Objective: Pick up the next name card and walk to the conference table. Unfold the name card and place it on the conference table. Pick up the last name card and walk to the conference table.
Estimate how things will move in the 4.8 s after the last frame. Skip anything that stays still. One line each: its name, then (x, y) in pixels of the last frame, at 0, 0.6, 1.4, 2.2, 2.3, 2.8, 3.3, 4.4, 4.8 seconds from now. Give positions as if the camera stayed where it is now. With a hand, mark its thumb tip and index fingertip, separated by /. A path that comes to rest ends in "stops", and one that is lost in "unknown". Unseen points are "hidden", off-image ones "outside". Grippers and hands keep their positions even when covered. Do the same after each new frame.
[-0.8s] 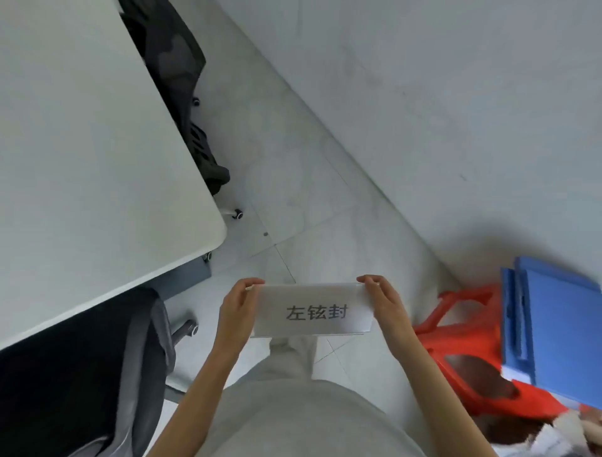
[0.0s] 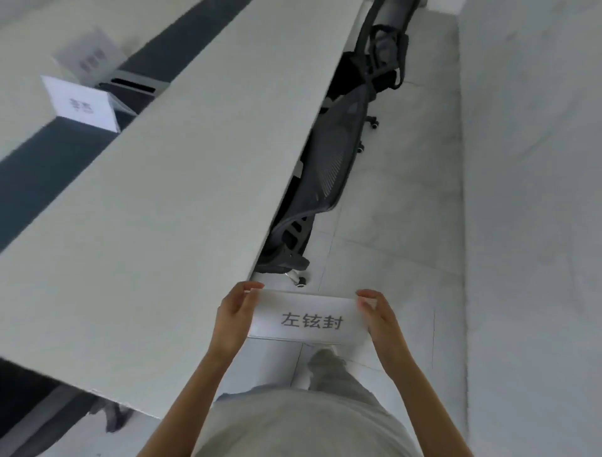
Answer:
white name card printed 左铉封: (310, 318) (167, 242) (143, 220) (186, 135) (189, 135) (190, 138) (176, 100) (173, 83) (173, 83)
white name card printed 左亮平: hidden hidden hidden (134, 176) (134, 176) (134, 176) (134, 176) (134, 176) (126, 196)
left hand: (257, 289)/(267, 289) (100, 261)/(105, 256) (94, 248)/(87, 242) (144, 136)/(146, 140) (149, 136)/(149, 140) (171, 156)/(165, 156) (171, 118)/(151, 112) (110, 125)/(119, 122) (55, 224)/(61, 202)
right hand: (358, 298)/(352, 294) (184, 209)/(182, 201) (167, 184)/(157, 178) (202, 106)/(195, 106) (207, 110)/(201, 110) (227, 135)/(219, 128) (206, 95)/(201, 89) (185, 139)/(178, 133) (168, 209)/(140, 183)

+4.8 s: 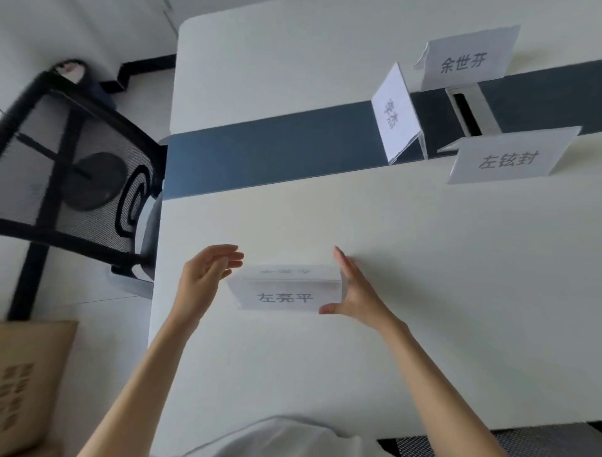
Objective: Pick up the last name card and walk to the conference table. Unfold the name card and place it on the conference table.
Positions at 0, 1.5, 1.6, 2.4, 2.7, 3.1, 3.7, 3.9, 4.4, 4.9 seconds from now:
white name card printed 左亮平: (286, 289) outside outside hidden hidden hidden outside outside outside outside
left hand: (221, 260)/(240, 250) outside outside outside outside outside outside outside outside outside
right hand: (315, 311)/(333, 249) outside outside outside unknown

